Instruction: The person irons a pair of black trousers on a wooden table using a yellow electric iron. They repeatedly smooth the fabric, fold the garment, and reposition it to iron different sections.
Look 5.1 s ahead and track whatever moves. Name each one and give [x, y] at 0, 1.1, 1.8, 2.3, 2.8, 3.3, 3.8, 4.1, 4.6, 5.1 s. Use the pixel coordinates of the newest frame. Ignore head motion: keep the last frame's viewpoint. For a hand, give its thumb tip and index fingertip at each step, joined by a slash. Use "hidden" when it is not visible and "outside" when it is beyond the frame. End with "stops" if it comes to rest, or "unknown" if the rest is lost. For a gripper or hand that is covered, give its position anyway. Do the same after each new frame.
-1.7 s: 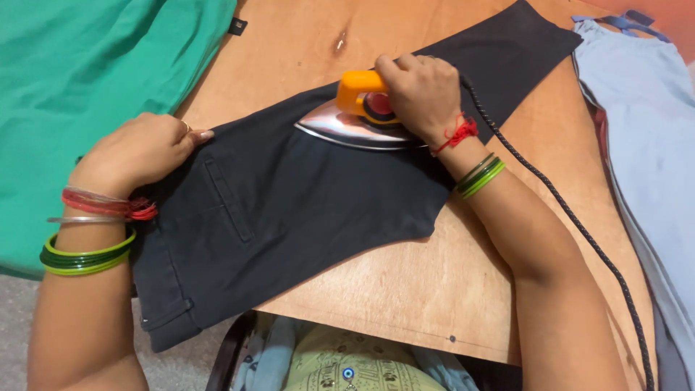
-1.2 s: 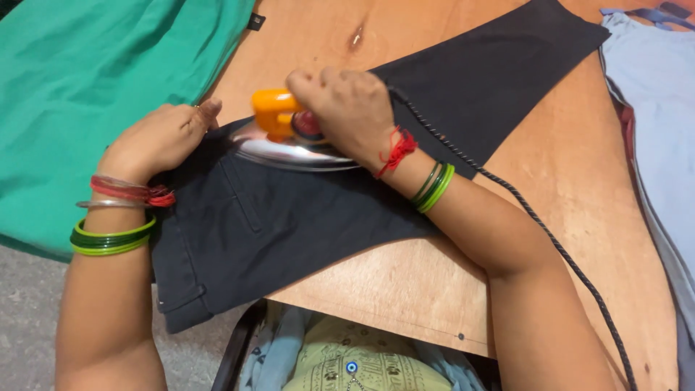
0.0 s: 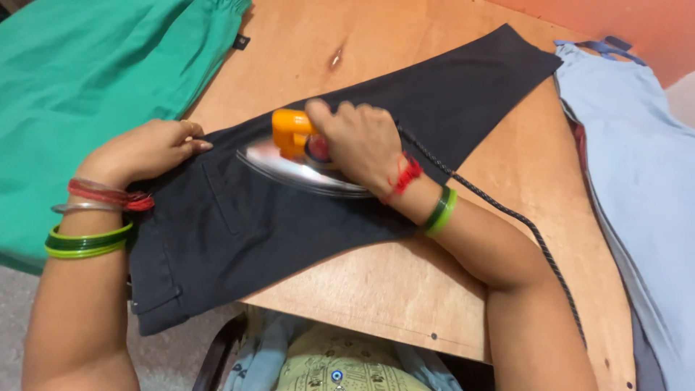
yellow electric iron: [306, 157] [528, 100] [550, 111] [494, 67] [497, 72] [526, 194] [519, 227] [519, 227] [519, 227] [541, 244]
black trousers: [320, 212] [320, 212] [320, 212] [320, 212] [320, 212] [320, 212] [320, 212] [323, 155] [319, 144] [274, 192]
left hand: [206, 146]/[199, 145] [353, 174]/[357, 136] [445, 170]/[455, 138] [441, 189]/[453, 155] [435, 190]/[447, 155] [437, 186]/[448, 151] [441, 189]/[453, 153] [447, 182]/[457, 136] outside [179, 161]/[148, 117]
right hand: [317, 132]/[326, 119] [551, 71]/[559, 69] [575, 92]/[587, 77] [513, 50]/[525, 43] [512, 57]/[527, 45] [522, 159]/[533, 129] [537, 71]/[540, 63] [537, 44]/[544, 38] [519, 194]/[497, 126] [585, 248]/[538, 185]

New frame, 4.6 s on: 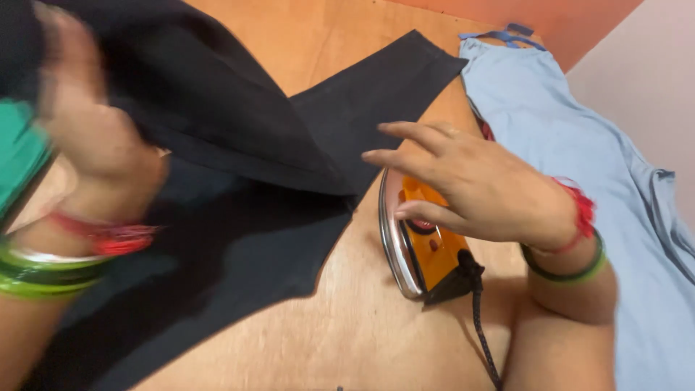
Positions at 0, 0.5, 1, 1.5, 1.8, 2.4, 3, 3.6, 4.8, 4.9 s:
yellow electric iron: [424, 239] [445, 242] [353, 207] [262, 180] [281, 228] [244, 185] [340, 110] [249, 164] [340, 139] [356, 156]
black trousers: [223, 163] [171, 228] [169, 231] [149, 229] [169, 269] [194, 249] [219, 246] stops
left hand: [78, 23]/outside outside [107, 304]/[82, 230] [226, 337]/[237, 306] [193, 181]/[184, 172] [128, 166]/[105, 171] [120, 179]/[102, 181] [174, 141]/[163, 160] [186, 157]/[165, 156] [184, 161]/[165, 157]
right hand: [390, 216]/[358, 148] [472, 248]/[429, 189] [360, 202]/[327, 147] [273, 170]/[228, 125] [290, 213]/[243, 170] [233, 155]/[205, 132] [342, 85]/[347, 72] [250, 137]/[258, 122] [341, 115]/[351, 94] [360, 134]/[370, 111]

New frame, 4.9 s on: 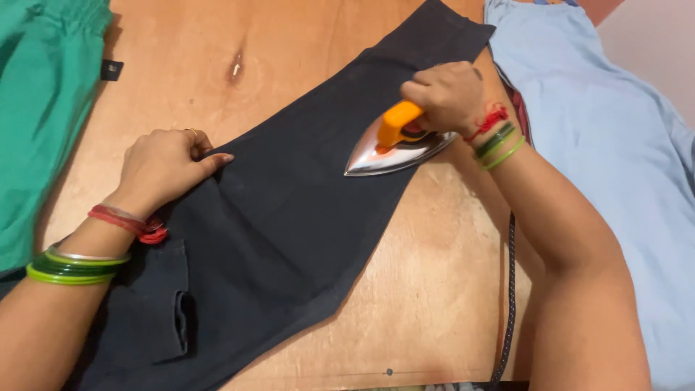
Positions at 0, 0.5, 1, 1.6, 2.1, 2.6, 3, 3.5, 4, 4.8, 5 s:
yellow electric iron: [397, 141] [455, 46] [457, 40] [447, 79] [413, 55] [451, 45] [415, 103] [409, 107] [379, 93] [366, 102] [366, 102]
left hand: [227, 158]/[205, 155] [225, 156]/[207, 158] [227, 162]/[207, 165] [225, 160]/[206, 164] [224, 158]/[203, 163] [222, 172]/[200, 170] [215, 168]/[194, 172] [222, 165]/[199, 167] stops
right hand: [407, 118]/[419, 93] [469, 25]/[486, 8] [477, 13]/[490, 3] [457, 46]/[475, 34] [426, 31]/[434, 15] [466, 17]/outside [430, 70]/[437, 52] [421, 76]/[433, 54] [394, 75]/[405, 56] [413, 58]/[420, 40] [416, 60]/[419, 32]

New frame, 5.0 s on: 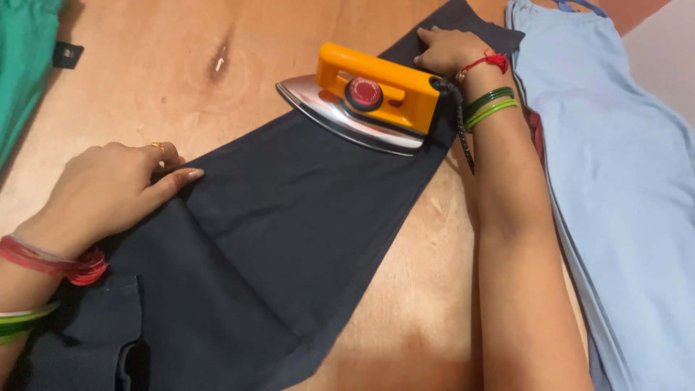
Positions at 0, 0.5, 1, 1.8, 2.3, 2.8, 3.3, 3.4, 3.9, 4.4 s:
yellow electric iron: [364, 102] [360, 101] [409, 113] [366, 117] [355, 104] [272, 201] [484, 36] [482, 36] [455, 38] [452, 36]
left hand: [193, 176]/[170, 176] [187, 178]/[171, 179] [182, 173]/[169, 170] [187, 169]/[167, 170] [187, 166]/[172, 164] [173, 163]/[171, 160] [173, 165]/[167, 161] [172, 164]/[166, 160] [177, 168]/[169, 164] [183, 170]/[173, 167]
right hand: [418, 60]/[424, 28] [380, 71]/[368, 37] [423, 100]/[414, 82] [386, 100]/[380, 78] [372, 84]/[361, 63] [270, 185]/[265, 161] [510, 14]/[522, 2] [507, 11]/outside [466, 9]/outside [480, 12]/outside

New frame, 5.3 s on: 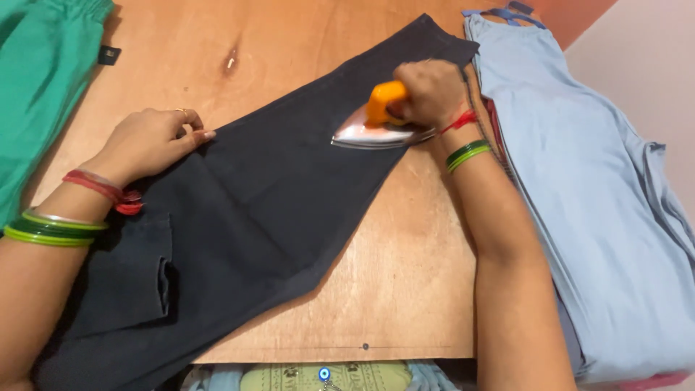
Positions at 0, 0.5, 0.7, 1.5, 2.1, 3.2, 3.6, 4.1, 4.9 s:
yellow electric iron: [382, 119] [318, 152] [378, 76] [304, 190] [329, 216] [295, 124] [337, 138] [320, 150] [313, 150]
left hand: [209, 137]/[196, 133] [201, 134]/[186, 142] [198, 149]/[184, 153] [193, 154]/[187, 162] [194, 153]/[180, 160] [198, 153]/[189, 147] [207, 140]/[207, 126] [213, 134]/[203, 126] [214, 136]/[200, 137]
right hand: [391, 99]/[400, 79] [327, 130]/[334, 110] [384, 57]/[397, 47] [311, 163]/[316, 145] [332, 189]/[348, 181] [309, 97]/[316, 85] [346, 109]/[353, 90] [323, 114]/[331, 98] [322, 114]/[333, 103]

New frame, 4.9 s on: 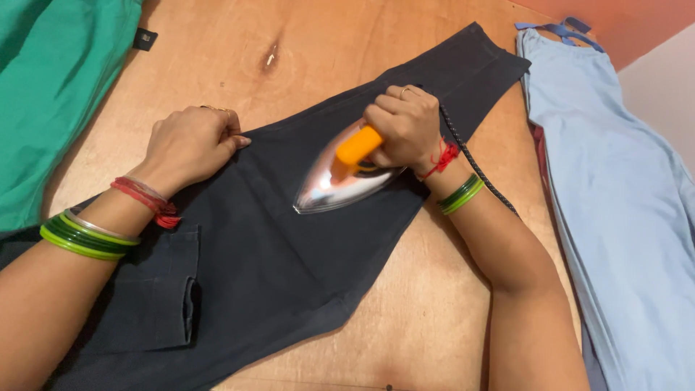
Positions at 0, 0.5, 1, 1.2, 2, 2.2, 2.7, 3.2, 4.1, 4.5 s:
yellow electric iron: [347, 171] [346, 168] [360, 145] [361, 171] [363, 122] [368, 121] [421, 102] [351, 133] [358, 139] [339, 169]
left hand: [245, 142]/[230, 141] [245, 143]/[230, 140] [244, 142]/[230, 139] [243, 142]/[230, 141] [245, 143]/[229, 143] [245, 143]/[228, 143] [246, 143]/[232, 143] [239, 142]/[236, 141] [230, 143]/[231, 141] [231, 144]/[232, 140]
right hand: [362, 134]/[376, 124] [356, 133]/[377, 124] [363, 99]/[398, 108] [359, 119]/[395, 127] [374, 85]/[395, 88] [381, 86]/[399, 84] [443, 66]/[455, 74] [369, 103]/[379, 92] [381, 102]/[391, 102] [361, 121]/[374, 126]

